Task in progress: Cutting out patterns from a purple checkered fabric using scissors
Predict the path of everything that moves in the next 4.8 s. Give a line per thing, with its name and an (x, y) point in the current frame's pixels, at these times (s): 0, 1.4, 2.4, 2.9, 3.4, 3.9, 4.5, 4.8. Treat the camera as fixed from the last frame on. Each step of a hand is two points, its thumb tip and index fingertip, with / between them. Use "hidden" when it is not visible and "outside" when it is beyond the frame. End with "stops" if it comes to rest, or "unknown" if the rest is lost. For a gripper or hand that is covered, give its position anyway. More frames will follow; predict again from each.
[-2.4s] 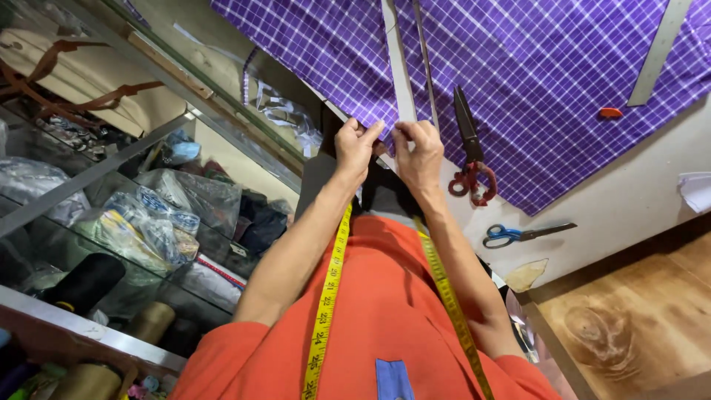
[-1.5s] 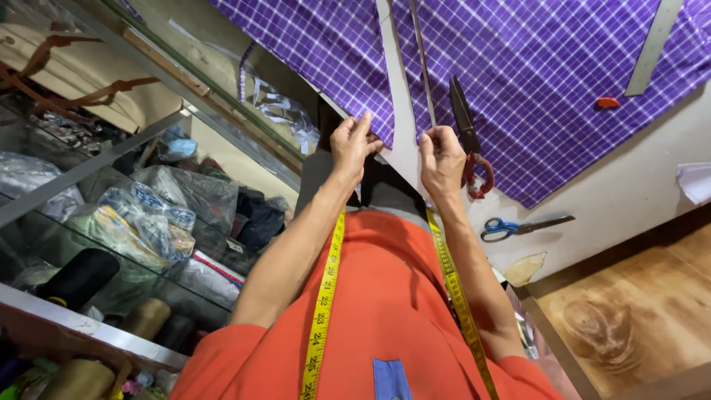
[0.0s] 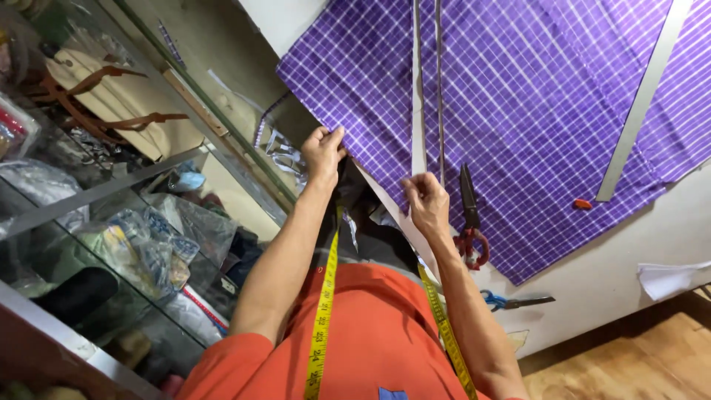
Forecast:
red-handled tailor's shears: (470, 220) (470, 220) (470, 220) (470, 220) (470, 220) (470, 220) (471, 220) (460, 239)
triangular purple checkered fabric piece: (361, 83) (367, 97) (359, 117) (356, 113) (355, 95) (341, 115) stops
left hand: (343, 126)/(337, 130) outside/(329, 3) outside outside outside/(310, 2) (305, 122)/(295, 127) (356, 159)/(336, 154) (395, 189)/(403, 183)
right hand: (405, 181)/(408, 184) (356, 25)/(354, 30) outside outside (388, 63)/(394, 46) (454, 232)/(464, 223) (463, 254)/(493, 234) (448, 274)/(460, 263)

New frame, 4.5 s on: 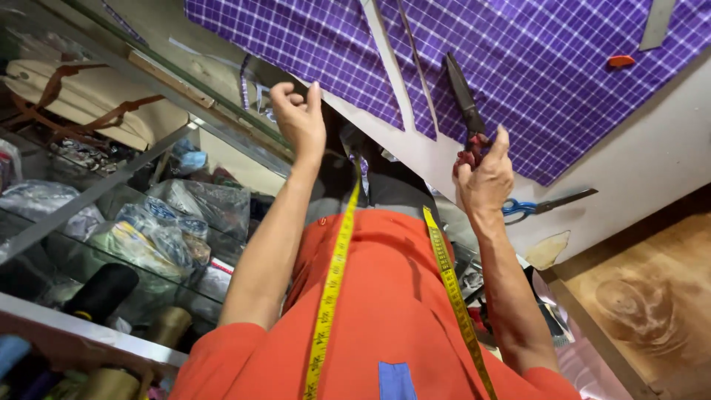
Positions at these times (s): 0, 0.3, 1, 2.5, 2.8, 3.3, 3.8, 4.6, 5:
red-handled tailor's shears: (473, 122) (464, 152) (407, 169) (407, 178) (404, 168) (403, 164) (403, 163) (400, 153) (395, 144)
triangular purple checkered fabric piece: (306, 39) (306, 39) (306, 39) (324, 53) stops
left hand: (314, 87)/(289, 88) (369, 110)/(374, 100) (358, 108)/(352, 98) (379, 111)/(382, 123) (381, 114)/(381, 124) (382, 116)/(382, 125) (382, 117)/(383, 125) (364, 102)/(369, 116) (365, 103)/(366, 116)
right hand: (469, 166)/(498, 133) (453, 193)/(464, 177) (401, 203)/(403, 189) (404, 219)/(404, 201) (399, 204)/(402, 187) (397, 200)/(401, 184) (397, 198)/(404, 185) (398, 191)/(404, 177) (393, 183)/(399, 169)

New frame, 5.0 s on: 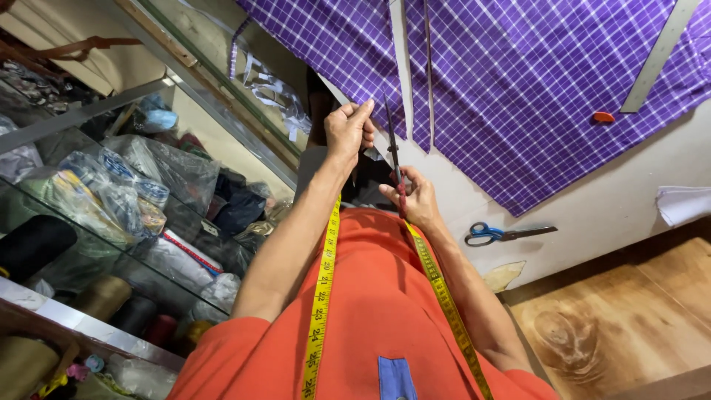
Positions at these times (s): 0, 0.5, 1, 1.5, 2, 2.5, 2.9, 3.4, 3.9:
red-handled tailor's shears: (393, 150) (389, 140) (388, 132) (387, 130) (386, 118) (382, 107) (377, 96) (380, 96) (383, 100)
triangular purple checkered fabric piece: (338, 44) (333, 37) (319, 7) stops
left hand: (372, 102)/(370, 115) (371, 104)/(369, 116) (355, 91)/(351, 106) (356, 64)/(354, 24) (356, 65)/(355, 24) (354, 66)/(354, 24) (356, 63)/(351, 22) outside outside
right hand: (382, 187)/(390, 175) (376, 176)/(386, 167) (374, 168)/(385, 158) (374, 167)/(385, 164) (371, 161)/(382, 156) (366, 148)/(378, 142) (361, 133)/(376, 125) (364, 133)/(378, 128) (368, 135)/(382, 128)

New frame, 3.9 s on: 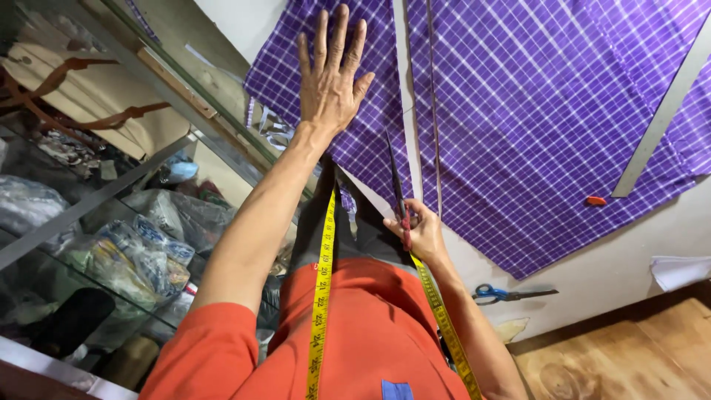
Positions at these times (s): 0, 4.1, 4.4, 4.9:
red-handled tailor's shears: (398, 189) (390, 146) (389, 141) (386, 126)
right hand: (385, 220)/(397, 213) (371, 179)/(387, 173) (369, 177)/(385, 174) (366, 165)/(379, 159)

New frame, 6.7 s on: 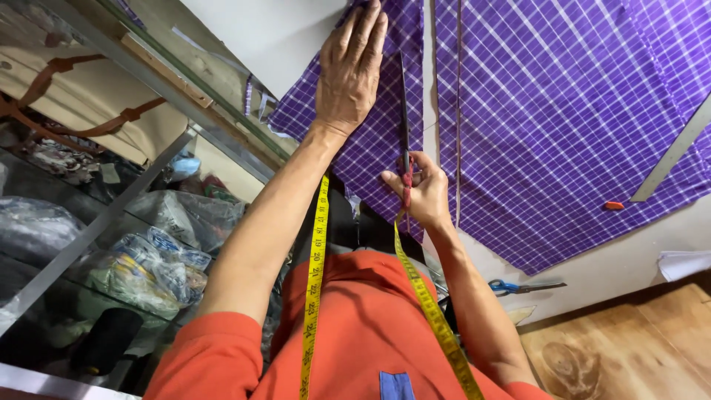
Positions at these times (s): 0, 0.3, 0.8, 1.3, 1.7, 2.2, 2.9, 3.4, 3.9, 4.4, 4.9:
red-handled tailor's shears: (405, 133) (404, 121) (403, 107) (403, 90) (403, 86) (403, 76) (422, 42) (479, 100) (505, 159) (595, 291) outside
purple checkered fabric strip: hidden hidden hidden hidden hidden hidden (436, 33) (436, 33) (458, 22) (556, 195) outside
left hand: (376, 48)/(383, 20) (369, 49)/(382, 21) (367, 50)/(383, 20) (368, 49)/(380, 22) (367, 51)/(380, 23) (371, 52)/(381, 23) (366, 39)/(372, 3) outside outside (608, 208)/(658, 125) outside
right hand: (382, 175)/(398, 168) (380, 158)/(399, 152) (378, 146)/(396, 139) (378, 133)/(397, 123) (376, 128)/(395, 117) (374, 115)/(394, 112) (407, 98)/(418, 81) (454, 142)/(467, 120) (467, 201)/(478, 183) (523, 316)/(571, 293) outside

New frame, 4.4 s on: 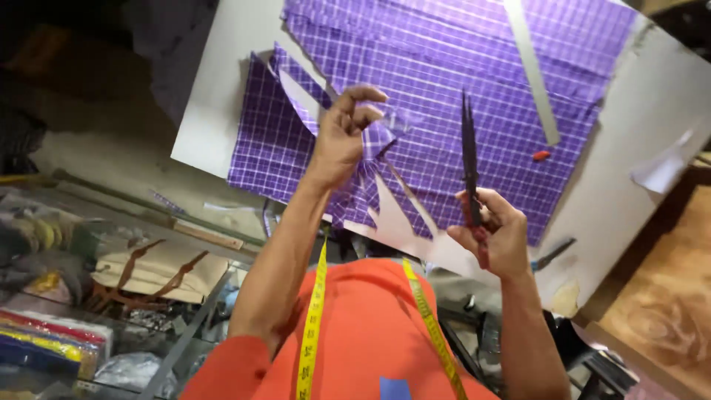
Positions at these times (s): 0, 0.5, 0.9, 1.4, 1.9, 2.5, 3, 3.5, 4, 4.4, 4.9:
red-handled tailor's shears: (471, 187) (539, 252) (562, 263) (555, 260) (542, 261) (525, 256) (534, 244) (525, 279) (527, 262) (530, 248) (473, 233)
triangular purple checkered fabric piece: (272, 150) (272, 150) (272, 150) (272, 150) (272, 150) (272, 150) (272, 150) (272, 150) (272, 150) (272, 150) (290, 169)
purple checkered fabric strip: (375, 139) (449, 169) (471, 194) (478, 210) (482, 228) (477, 228) (462, 230) (514, 140) (510, 127) (493, 104) (479, 81)
left hand: (393, 130)/(382, 90) (457, 175)/(463, 113) (477, 205)/(485, 148) (485, 224)/(501, 170) (498, 252)/(520, 196) (484, 249)/(522, 204) (466, 242)/(501, 208) (608, 149)/(581, 123) (503, 102)/(488, 90) (431, 106)/(422, 99) (346, 205)/(338, 195)
right hand: (446, 228)/(461, 197) (532, 294)/(555, 263) (553, 307)/(580, 281) (552, 308)/(576, 276) (543, 304)/(562, 269) (529, 299)/(545, 270) (517, 280)/(533, 262) (506, 306)/(513, 300) (514, 293)/(521, 282) (520, 280)/(526, 267) (474, 266)/(478, 253)

